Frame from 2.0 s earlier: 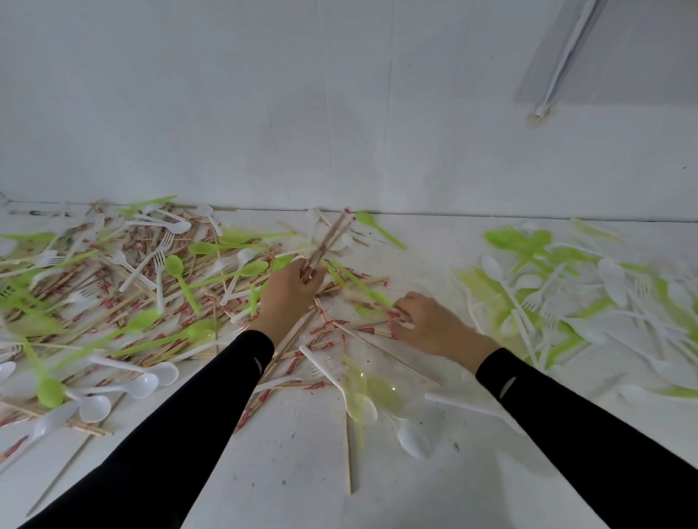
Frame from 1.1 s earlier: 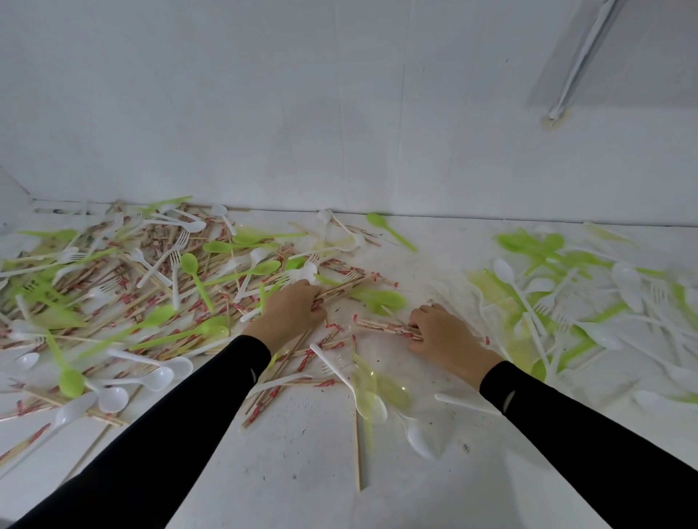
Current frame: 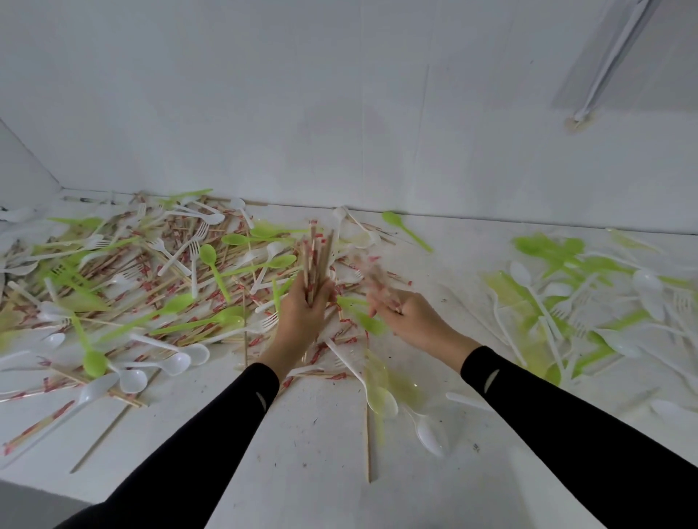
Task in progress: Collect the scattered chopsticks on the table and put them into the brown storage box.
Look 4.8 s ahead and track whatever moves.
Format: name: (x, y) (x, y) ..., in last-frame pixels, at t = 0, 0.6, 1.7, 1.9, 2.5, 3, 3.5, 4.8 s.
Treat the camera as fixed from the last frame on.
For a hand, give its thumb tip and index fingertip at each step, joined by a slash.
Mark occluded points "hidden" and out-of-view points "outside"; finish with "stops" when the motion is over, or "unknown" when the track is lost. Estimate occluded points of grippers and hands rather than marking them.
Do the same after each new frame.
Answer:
bunch of wrapped wooden chopsticks: (315, 275) (328, 326) (337, 323) (332, 324) (330, 310) (231, 254) (199, 257) (679, 264)
bunch of wrapped wooden chopsticks: (382, 292) (394, 355) (376, 407) (362, 408) (382, 342) (305, 412) (307, 394) outside
left hand: (328, 285)/(328, 284) (331, 348)/(318, 339) (330, 331)/(320, 331) (323, 338)/(312, 342) (321, 332)/(318, 329) (248, 257)/(263, 264) (232, 260)/(229, 264) (668, 278)/(630, 282)
right hand: (368, 297)/(370, 316) (406, 352)/(399, 343) (395, 388)/(370, 387) (393, 392)/(365, 389) (397, 340)/(384, 325) (324, 387)/(286, 378) (338, 377)/(319, 373) outside

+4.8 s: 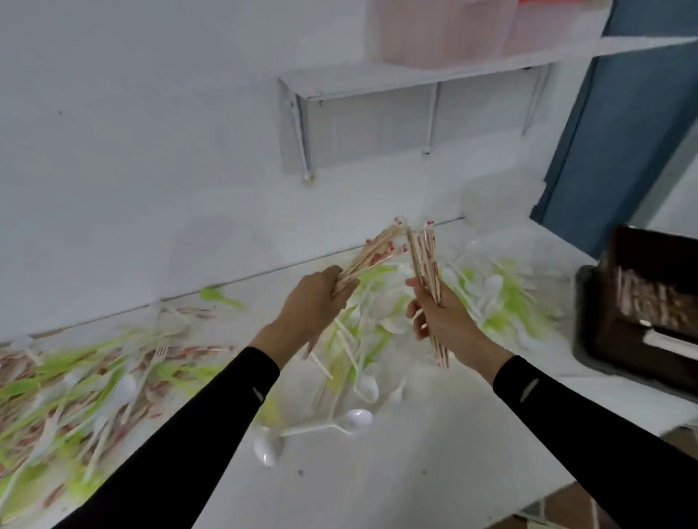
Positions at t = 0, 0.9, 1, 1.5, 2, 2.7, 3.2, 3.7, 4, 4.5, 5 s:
bunch of wrapped wooden chopsticks: (358, 268) (696, 225) (688, 240) (647, 285) (649, 285) (642, 292) (630, 294) (631, 294) (639, 292) hidden hidden
bunch of wrapped wooden chopsticks: (430, 284) outside outside (693, 298) (692, 296) (690, 303) (678, 309) (675, 305) (675, 305) hidden hidden
left hand: (355, 279)/(340, 290) outside outside (684, 316)/(647, 307) (679, 305)/(653, 300) (652, 284)/(618, 251) (659, 301)/(640, 289) (641, 293)/(627, 279) (661, 282)/(645, 287) (405, 314)/(420, 312) (115, 443)/(130, 434)
right hand: (416, 286)/(405, 285) outside outside (675, 303)/(667, 309) (681, 301)/(681, 296) (686, 291)/(697, 284) (680, 323)/(671, 306) (689, 306)/(678, 302) (673, 299)/(667, 297) (451, 301)/(437, 297) (192, 412)/(181, 423)

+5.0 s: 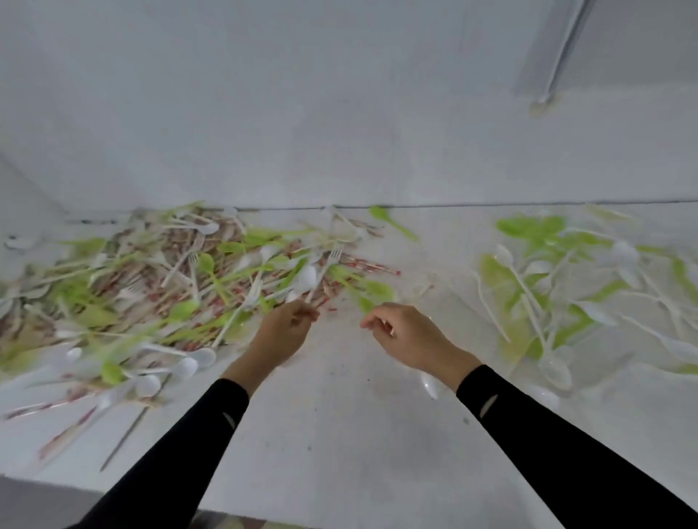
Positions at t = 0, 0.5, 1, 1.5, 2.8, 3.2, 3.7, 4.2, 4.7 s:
bunch of wrapped wooden chopsticks: hidden hidden (290, 315) (288, 304) (316, 306) (299, 294) (299, 274) (334, 286) (303, 238)
bunch of wrapped wooden chopsticks: (369, 265) (369, 265) (369, 265) hidden (365, 270) (356, 273) (364, 245) (372, 225) (387, 180)
left hand: (303, 321)/(317, 319) (274, 338)/(278, 341) (287, 332)/(288, 310) (275, 314)/(280, 303) (310, 308)/(309, 305) (286, 300)/(291, 295) (297, 272)/(290, 281) (328, 276)/(337, 271) (298, 238)/(303, 234)
right hand: (373, 322)/(361, 327) (337, 305)/(317, 301) (329, 304)/(316, 298) (280, 242)/(278, 239) (353, 271)/(363, 268) (354, 278)/(363, 280) (366, 247)/(370, 258) (375, 232)/(382, 236) (375, 187)/(382, 193)

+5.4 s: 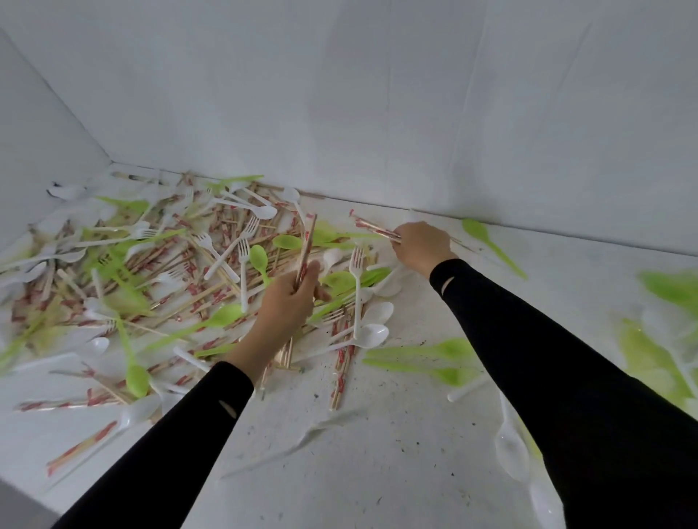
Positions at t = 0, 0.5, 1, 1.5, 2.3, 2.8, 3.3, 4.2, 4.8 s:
bunch of wrapped wooden chopsticks: (301, 275) (323, 291) (325, 296) (310, 297) (336, 285) (340, 290) (337, 298) (299, 261) (299, 277)
bunch of wrapped wooden chopsticks: (390, 235) (416, 232) (393, 266) (392, 312) (386, 323) (401, 328) (382, 338) (412, 348) (419, 276)
left hand: (316, 261)/(323, 297) (329, 299)/(318, 316) (331, 308)/(328, 315) (311, 318)/(303, 305) (345, 314)/(333, 306) (340, 322)/(332, 312) (339, 322)/(325, 311) (314, 259)/(320, 249) (314, 288)/(321, 284)
right hand: (399, 236)/(400, 242) (417, 251)/(427, 253) (395, 273)/(394, 260) (397, 305)/(374, 300) (383, 332)/(346, 323) (401, 334)/(383, 331) (396, 343)/(389, 335) (417, 348)/(405, 334) (418, 280)/(410, 275)

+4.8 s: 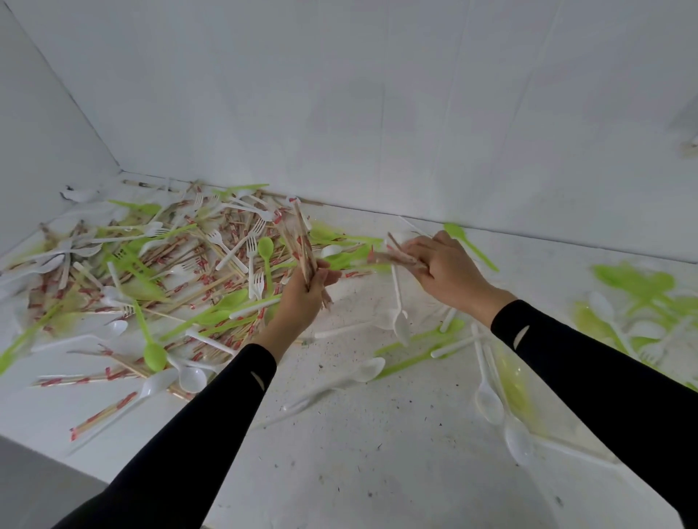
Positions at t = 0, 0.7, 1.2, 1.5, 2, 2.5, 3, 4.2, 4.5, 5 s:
bunch of wrapped wooden chopsticks: (308, 262) (247, 260) (203, 283) (222, 292) (253, 299) (256, 293) (240, 295) (210, 287) (210, 278) (242, 296)
bunch of wrapped wooden chopsticks: (410, 260) (354, 237) (293, 293) (280, 327) (299, 325) (319, 291) (320, 207) (277, 287) (319, 266) (336, 280)
left hand: (320, 271)/(326, 269) (268, 253)/(280, 278) (223, 283)/(223, 310) (243, 298)/(240, 306) (255, 319)/(258, 317) (263, 304)/(255, 313) (250, 298)/(240, 321) (235, 295)/(232, 297) (227, 274)/(228, 287) (255, 310)/(258, 308)
right hand: (410, 262)/(403, 259) (321, 249)/(350, 275) (279, 299)/(291, 320) (281, 338)/(300, 338) (311, 340)/(320, 333) (320, 310)/(325, 314) (309, 222)/(325, 236) (270, 310)/(287, 311) (319, 276)/(327, 275) (340, 283)/(346, 277)

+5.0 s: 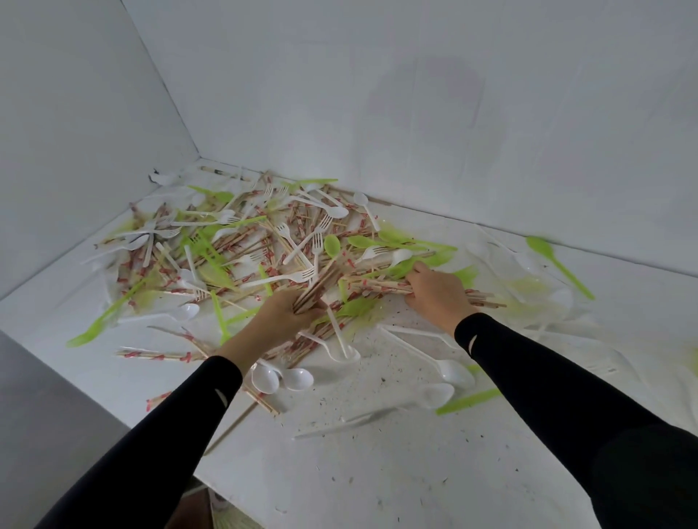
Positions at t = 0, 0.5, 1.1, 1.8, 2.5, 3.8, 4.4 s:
bunch of wrapped wooden chopsticks: (310, 296) (245, 362) (242, 386) (254, 350) (465, 190) hidden hidden
bunch of wrapped wooden chopsticks: (404, 288) (399, 261) (314, 325) (344, 263) (692, 255) hidden hidden
left hand: (321, 311)/(324, 310) (260, 394)/(249, 386) (254, 413)/(264, 388) (277, 356)/(285, 330) (491, 176)/(491, 183) unknown
right hand: (408, 291)/(414, 286) (389, 276)/(407, 285) (316, 341)/(319, 340) (336, 272)/(346, 278) (670, 225)/(654, 236) unknown

